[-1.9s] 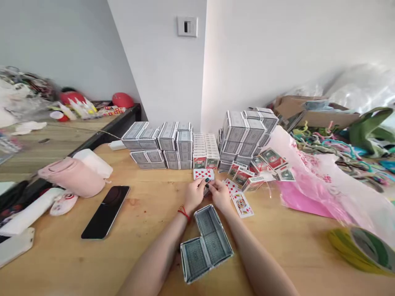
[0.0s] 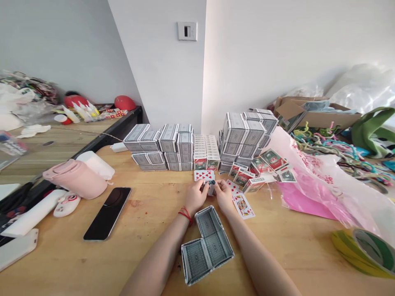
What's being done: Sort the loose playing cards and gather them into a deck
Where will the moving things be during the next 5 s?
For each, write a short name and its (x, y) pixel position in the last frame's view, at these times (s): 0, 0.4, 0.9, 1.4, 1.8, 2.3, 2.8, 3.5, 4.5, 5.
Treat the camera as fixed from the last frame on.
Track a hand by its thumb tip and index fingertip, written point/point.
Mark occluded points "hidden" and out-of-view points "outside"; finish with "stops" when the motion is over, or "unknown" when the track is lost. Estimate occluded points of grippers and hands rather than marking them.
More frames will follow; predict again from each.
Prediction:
folded blue-backed playing cards: (210, 188) (210, 189) (209, 189) (210, 189) (212, 190) (210, 191) (213, 184) (210, 180) (212, 181) (209, 188)
right hand: (214, 182)/(214, 184) (212, 182)/(213, 188) (211, 183)/(210, 192) (212, 183)/(211, 193) (216, 181)/(217, 193) (215, 183)/(214, 195) (218, 180)/(215, 186) (213, 182)/(212, 190) (218, 181)/(218, 172) (214, 184)/(213, 188)

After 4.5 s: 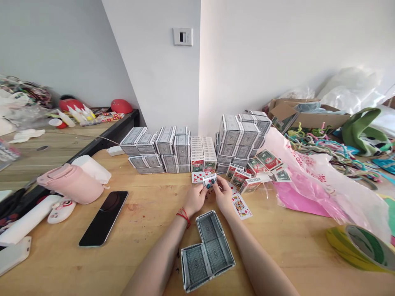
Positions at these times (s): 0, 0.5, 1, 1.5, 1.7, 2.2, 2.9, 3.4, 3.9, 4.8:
folded blue-backed playing cards: (210, 183) (207, 190) (207, 192) (206, 188) (207, 188) (207, 189) (206, 184) (205, 186) (208, 188) (209, 184)
left hand: (208, 188)/(207, 196) (205, 186)/(205, 192) (205, 185)/(205, 190) (205, 186)/(204, 191) (204, 186)/(204, 190) (199, 185)/(203, 181) (199, 183)/(202, 179) (200, 182)/(202, 183) (201, 187)/(208, 186) (208, 193)/(206, 195)
right hand: (215, 183)/(215, 174) (211, 185)/(211, 189) (209, 186)/(208, 193) (209, 187)/(208, 196) (209, 187)/(208, 193) (216, 182)/(212, 190) (207, 186)/(207, 186) (213, 183)/(210, 181) (217, 183)/(215, 181) (218, 180)/(210, 178)

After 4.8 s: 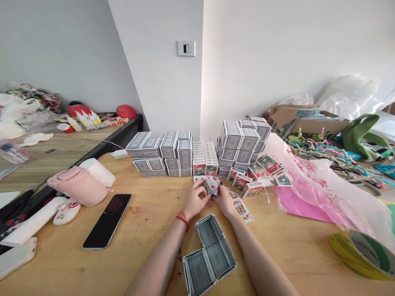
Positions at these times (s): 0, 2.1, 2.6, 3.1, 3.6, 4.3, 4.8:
left hand: (210, 196)/(208, 198) (209, 202)/(209, 205) (211, 201)/(212, 200) (204, 189)/(209, 193) (207, 193)/(204, 191) (212, 200)/(210, 196) (206, 198)/(208, 196)
right hand: (220, 184)/(212, 181) (213, 189)/(209, 184) (215, 189)/(218, 179) (207, 197)/(214, 179) (213, 188)/(216, 178) stops

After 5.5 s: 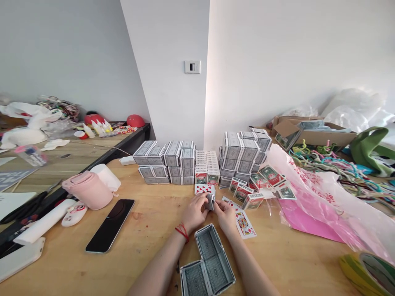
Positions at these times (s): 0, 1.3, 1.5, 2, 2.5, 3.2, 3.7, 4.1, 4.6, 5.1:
folded blue-backed playing cards: (210, 201) (207, 200) (206, 206) (209, 208) (211, 207) (199, 202) hidden hidden hidden (211, 217)
red face playing card: (245, 225) (245, 225) (245, 225) (245, 225) (245, 225) (231, 210) (220, 208) (218, 208) (217, 207) (209, 204)
diamond number playing card: (231, 206) (231, 206) (231, 206) (231, 206) (231, 206) (217, 206) hidden hidden hidden (214, 206)
left hand: (206, 210)/(211, 204) (208, 206)/(205, 192) (204, 201)/(205, 202) (210, 204)/(206, 213) (211, 204)/(208, 216) (193, 198)/(189, 205) (208, 213)/(212, 205) (214, 224)/(215, 204) (214, 219)/(214, 200) (209, 212)/(208, 194)
right hand: (214, 203)/(211, 201) (214, 205)/(212, 204) (211, 204)/(209, 209) (216, 203)/(211, 214) (220, 202)/(217, 214) (219, 207)/(218, 195) (214, 207)/(221, 195) (215, 205)/(220, 194) (214, 205)/(217, 197) (218, 202)/(218, 197)

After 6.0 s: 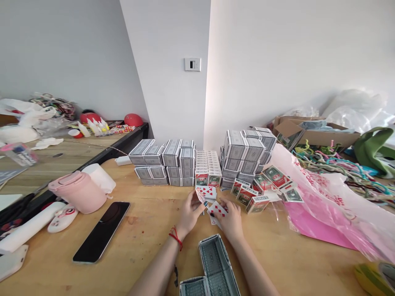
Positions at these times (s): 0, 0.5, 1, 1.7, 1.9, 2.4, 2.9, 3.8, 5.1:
red face playing card: (201, 198) (198, 203) (202, 207) (209, 204) (210, 206) (209, 209) stops
diamond number playing card: (217, 210) (219, 212) (208, 202) (215, 202) (216, 203) (215, 206) (215, 206) (216, 207) (217, 209)
left hand: (205, 204)/(203, 191) (196, 197)/(200, 192) (195, 197)/(197, 192) (203, 203)/(203, 206) (203, 203)/(202, 209) (202, 201)/(202, 209) (203, 203)/(202, 209) (200, 205)/(201, 211) (207, 213)/(208, 212)
right hand: (217, 211)/(220, 201) (224, 203)/(224, 206) (215, 208)/(213, 211) (215, 207)/(216, 205) (215, 207)/(215, 207) (214, 209)/(213, 207) (214, 208)/(213, 209) (215, 209)/(213, 207) (214, 212)/(214, 207)

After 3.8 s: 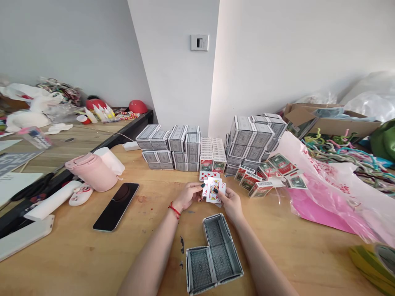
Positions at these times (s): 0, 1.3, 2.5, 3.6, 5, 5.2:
left hand: (204, 187)/(205, 192) (211, 194)/(212, 194) (212, 192)/(206, 196) (208, 186)/(209, 192) stops

